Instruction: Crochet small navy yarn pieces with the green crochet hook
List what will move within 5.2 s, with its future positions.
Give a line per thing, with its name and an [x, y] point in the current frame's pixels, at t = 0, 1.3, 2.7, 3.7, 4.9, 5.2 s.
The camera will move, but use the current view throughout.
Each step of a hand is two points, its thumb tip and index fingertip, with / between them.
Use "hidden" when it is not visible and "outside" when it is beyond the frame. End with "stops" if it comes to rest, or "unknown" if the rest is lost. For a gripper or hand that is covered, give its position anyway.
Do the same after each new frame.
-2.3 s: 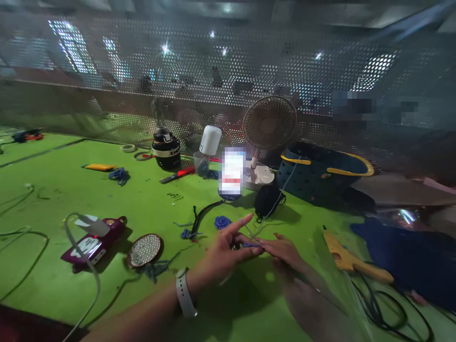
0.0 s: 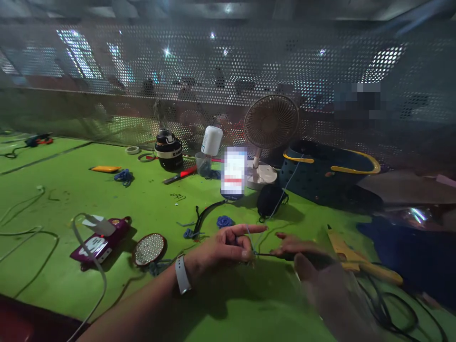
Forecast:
green crochet hook: [292, 256] [294, 267] hidden [293, 251] [287, 259] [295, 251]
small navy crochet piece with yarn tail: [254, 255] [267, 251] [264, 254] [258, 251] [253, 243] [256, 246]
left hand: [251, 257]/[262, 228] [264, 254]/[263, 220] [259, 259]/[265, 227] [254, 253]/[263, 224] [250, 245]/[257, 220] [251, 246]/[258, 223]
right hand: [290, 256]/[284, 251] [281, 259]/[269, 247] unknown

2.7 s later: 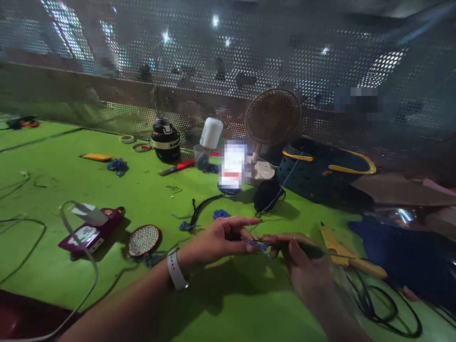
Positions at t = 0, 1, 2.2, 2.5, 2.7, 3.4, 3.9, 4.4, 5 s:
green crochet hook: hidden [289, 245] [284, 253] [291, 245] [284, 240] [287, 261] [287, 253] [279, 255] [287, 252]
small navy crochet piece with yarn tail: [261, 247] [255, 244] [251, 237] [253, 240] [254, 239] [254, 238] [257, 236] [255, 237] [252, 233]
left hand: [256, 252]/[262, 222] [251, 246]/[260, 219] [247, 238]/[255, 214] [249, 239]/[255, 218] [254, 244]/[258, 218] [257, 241]/[257, 219] [257, 238]/[258, 222] [259, 236]/[253, 216] [254, 233]/[249, 208]

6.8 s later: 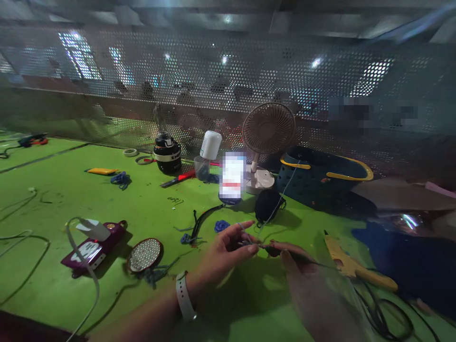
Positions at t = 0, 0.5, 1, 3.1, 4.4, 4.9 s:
green crochet hook: hidden [281, 266] [286, 261] hidden [291, 261] [291, 263]
small navy crochet piece with yarn tail: [254, 246] [258, 248] [252, 245] [263, 257] [268, 258] [268, 261]
left hand: [259, 250]/[254, 223] [261, 246]/[254, 223] [253, 248]/[255, 226] [263, 260]/[263, 236] [264, 263]/[260, 223] [265, 267]/[256, 217]

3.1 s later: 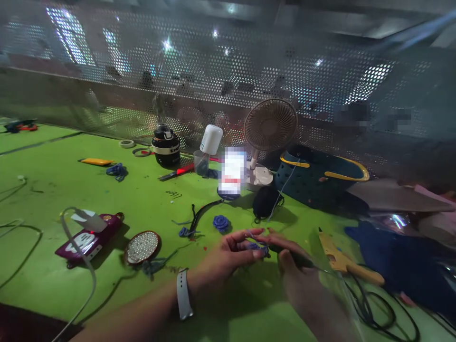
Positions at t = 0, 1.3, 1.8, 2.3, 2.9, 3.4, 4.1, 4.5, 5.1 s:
green crochet hook: hidden [289, 255] [289, 257] [293, 257] [294, 257] [295, 256] [287, 259] [294, 255] [286, 272]
left hand: [262, 254]/[262, 231] [263, 257]/[259, 218] [264, 261]/[255, 213] [258, 259]/[258, 215] [254, 262]/[262, 222] [254, 265]/[263, 225] [258, 262]/[260, 224] [251, 256]/[259, 225] [261, 267]/[265, 230]

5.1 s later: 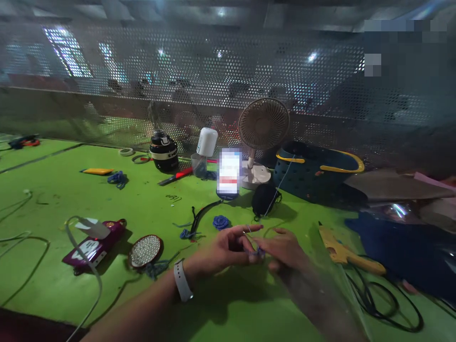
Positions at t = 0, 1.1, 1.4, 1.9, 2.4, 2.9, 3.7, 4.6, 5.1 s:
green crochet hook: [282, 265] [283, 262] [290, 255] [292, 249] [284, 243] [281, 255] [286, 259] [282, 261] [273, 254]
small navy crochet piece with yarn tail: [259, 254] [256, 246] [252, 242] [253, 245] [260, 245] [257, 247] [258, 242] [251, 250] [244, 244]
left hand: [259, 263]/[263, 227] [256, 251]/[258, 221] [253, 245]/[255, 219] [253, 247]/[256, 222] [263, 251]/[254, 217] [257, 256]/[262, 229] [261, 250]/[246, 211] [256, 239]/[254, 217] [253, 230]/[252, 203]
right hand: [267, 266]/[256, 248] [269, 262]/[264, 250] [284, 261]/[278, 251] [288, 246]/[284, 246] [277, 238]/[271, 237] [274, 262]/[268, 252] [267, 250]/[262, 246] [263, 252]/[255, 242] [255, 244]/[249, 232]

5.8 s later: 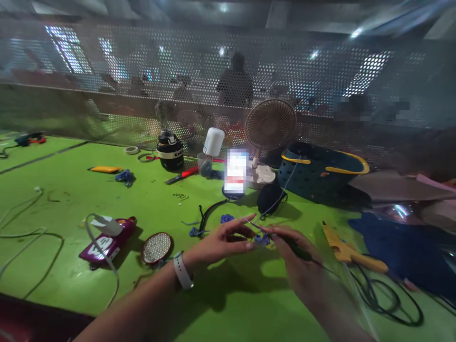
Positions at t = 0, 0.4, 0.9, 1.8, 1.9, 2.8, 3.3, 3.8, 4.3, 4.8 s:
green crochet hook: [286, 242] [282, 248] [322, 246] [305, 249] [305, 254] [290, 266] [291, 251] stops
small navy crochet piece with yarn tail: [262, 240] [261, 246] [297, 249] [277, 246] [279, 247] [266, 245] [265, 249] [262, 249] stops
left hand: [254, 247]/[256, 216] [247, 235]/[250, 208] [231, 211]/[229, 220] [237, 254]/[252, 237] [262, 249]/[261, 234] [265, 250]/[245, 200] [258, 251]/[256, 208] [255, 248]/[256, 208] [253, 249]/[256, 210] [253, 247]/[259, 226]
right hand: [272, 238]/[271, 232] [274, 245]/[274, 239] [311, 236]/[314, 231] [288, 240]/[289, 238] [291, 246]/[291, 244] [275, 254]/[267, 246] [286, 251]/[285, 243] [288, 248]/[279, 244] [288, 248]/[274, 248] [281, 247]/[268, 245]

